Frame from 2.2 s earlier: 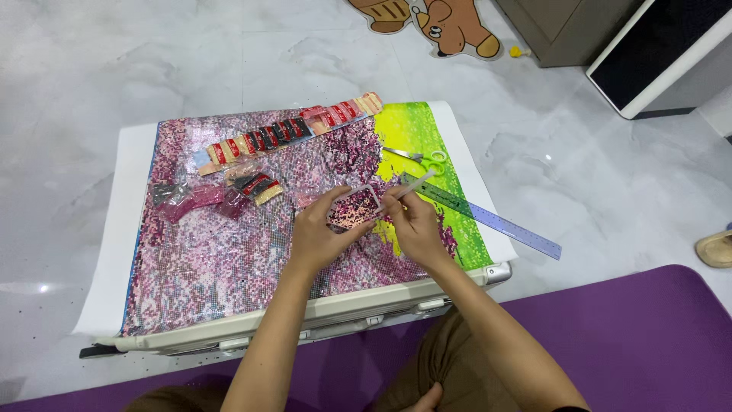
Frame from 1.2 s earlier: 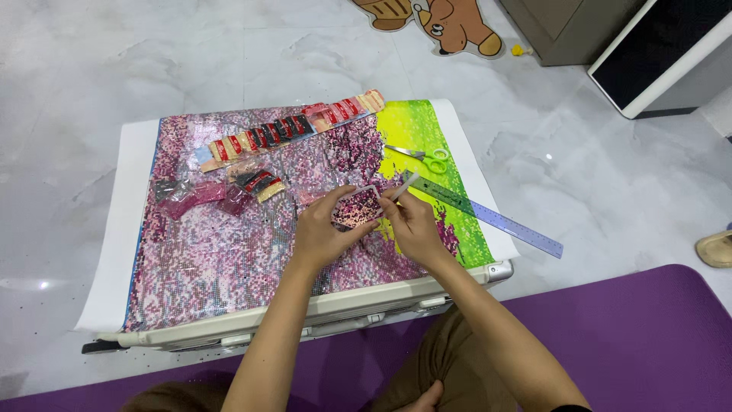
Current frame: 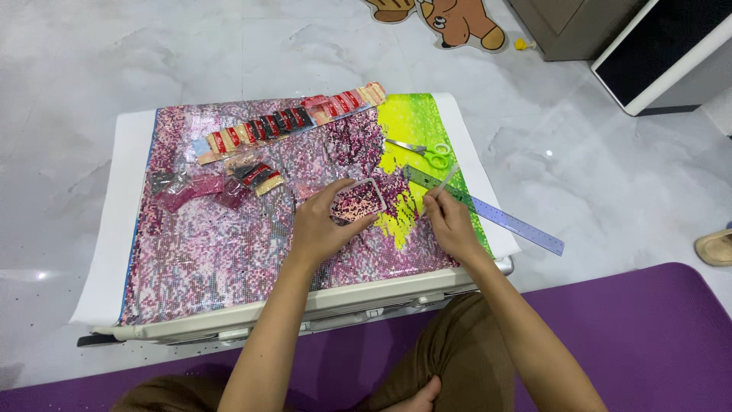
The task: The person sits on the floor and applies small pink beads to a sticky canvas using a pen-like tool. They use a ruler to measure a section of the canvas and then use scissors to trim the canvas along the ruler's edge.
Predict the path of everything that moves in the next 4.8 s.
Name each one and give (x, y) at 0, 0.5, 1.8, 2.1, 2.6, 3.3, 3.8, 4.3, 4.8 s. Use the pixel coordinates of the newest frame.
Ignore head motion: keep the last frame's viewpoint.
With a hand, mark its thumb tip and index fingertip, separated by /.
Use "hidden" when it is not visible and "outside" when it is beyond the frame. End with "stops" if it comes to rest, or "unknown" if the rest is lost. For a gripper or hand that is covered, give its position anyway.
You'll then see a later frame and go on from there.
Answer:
clear tray of pink beads: (356, 201) (356, 202) (355, 202) (342, 193) stops
translucent applicator pen: (443, 184) (440, 186) (440, 187) (423, 210) (398, 245) stops
transparent blue ruler: (483, 209) (483, 209) (483, 209) (483, 209) (483, 211) (487, 220) (515, 235) (504, 215) (482, 208)
left hand: (375, 221)/(354, 180) (376, 221)/(355, 181) (376, 221)/(355, 182) (372, 205)/(336, 171) (368, 205)/(333, 175) stops
right hand: (429, 196)/(421, 207) (427, 197)/(421, 207) (426, 198)/(421, 207) (407, 223)/(414, 234) (436, 193)/(445, 181) (454, 220)/(440, 210) (467, 238)/(448, 225) (463, 201)/(448, 186) (447, 202)/(431, 180)

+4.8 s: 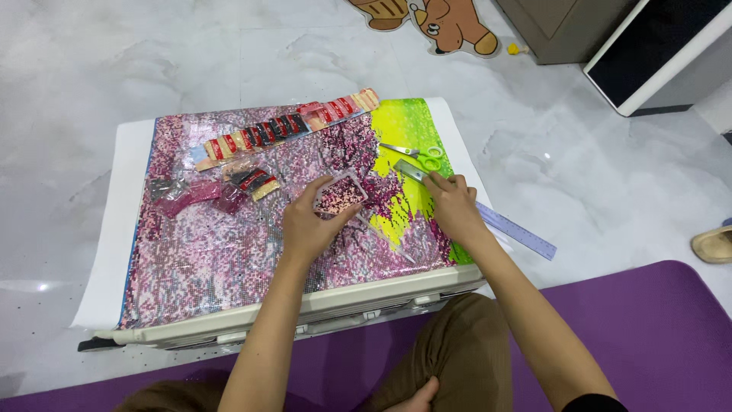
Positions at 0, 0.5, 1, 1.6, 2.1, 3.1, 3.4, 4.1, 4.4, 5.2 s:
translucent applicator pen: (391, 244) hidden hidden (384, 163) (373, 167) (447, 183) (443, 189) (439, 188) (430, 193) hidden
right hand: (441, 203)/(425, 182) (390, 231)/(404, 231) (400, 221)/(404, 222) (354, 172)/(357, 177) (349, 178)/(352, 184) (429, 189)/(422, 200) (427, 196)/(420, 206) (426, 198)/(419, 209) (414, 202)/(414, 209) (398, 227)/(412, 229)

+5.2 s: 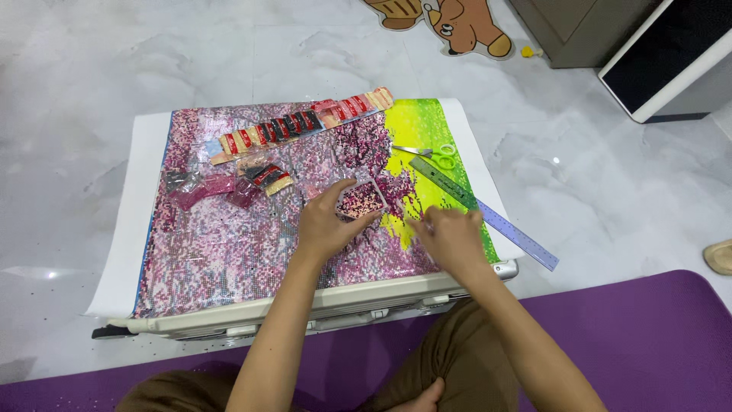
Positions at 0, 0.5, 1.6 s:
transparent blue ruler: (484, 212) (483, 213) (513, 250)
right hand: (410, 226)/(424, 229) (457, 202)/(464, 189) (488, 248)/(471, 235)

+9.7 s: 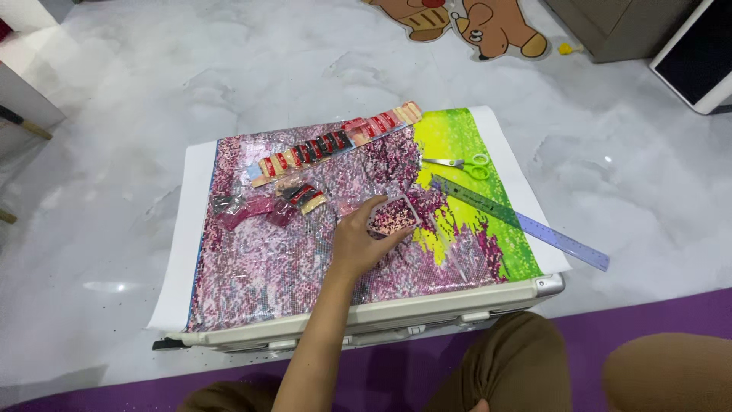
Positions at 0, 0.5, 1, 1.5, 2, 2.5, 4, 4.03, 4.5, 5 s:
translucent applicator pen: hidden hidden hidden hidden hidden hidden (460, 206) (457, 206) (433, 202) (423, 199)
right hand: (688, 350)/(677, 341) (675, 333)/(664, 322) unknown

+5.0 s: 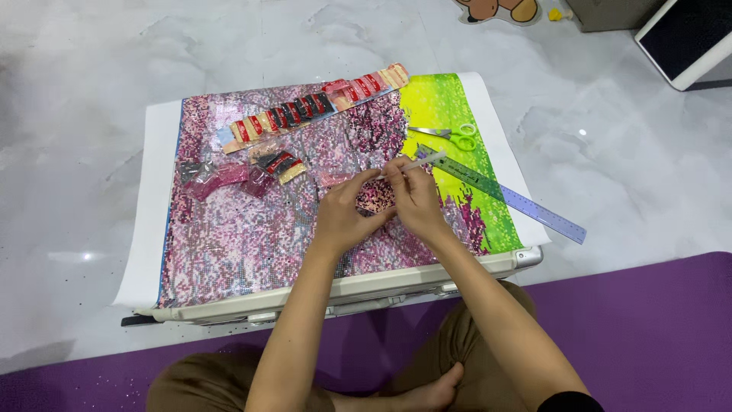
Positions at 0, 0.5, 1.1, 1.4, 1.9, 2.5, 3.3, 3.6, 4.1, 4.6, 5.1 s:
clear tray of pink beads: (375, 195) (375, 195) (382, 190) (382, 190) (383, 190) (383, 191) (366, 166) (385, 161) (389, 179) (385, 174) (382, 171)
translucent applicator pen: (412, 165) (411, 164) (487, 179) (471, 183) (467, 182) (470, 186) hidden hidden hidden hidden hidden
transparent blue ruler: (500, 192) (500, 192) (500, 192) (500, 192) (500, 192) (500, 192) (500, 192) (501, 194) (500, 195) (501, 194) (508, 175)
left hand: (396, 214)/(379, 172) (396, 213)/(379, 172) (402, 210)/(379, 170) (403, 210)/(381, 169) (401, 212)/(379, 172) (401, 210)/(379, 170) (391, 182)/(361, 146) (410, 181)/(381, 141) (410, 197)/(388, 156) (402, 193)/(380, 154) (403, 187)/(376, 150)
right hand: (391, 165)/(381, 177) (389, 165)/(380, 176) (465, 182)/(453, 197) (454, 186)/(442, 198) (448, 188)/(440, 199) (452, 189)/(442, 199) (399, 221)/(416, 225) (470, 178)/(475, 164) (466, 184)/(470, 173) (464, 183)/(470, 173) (485, 171)/(476, 154)

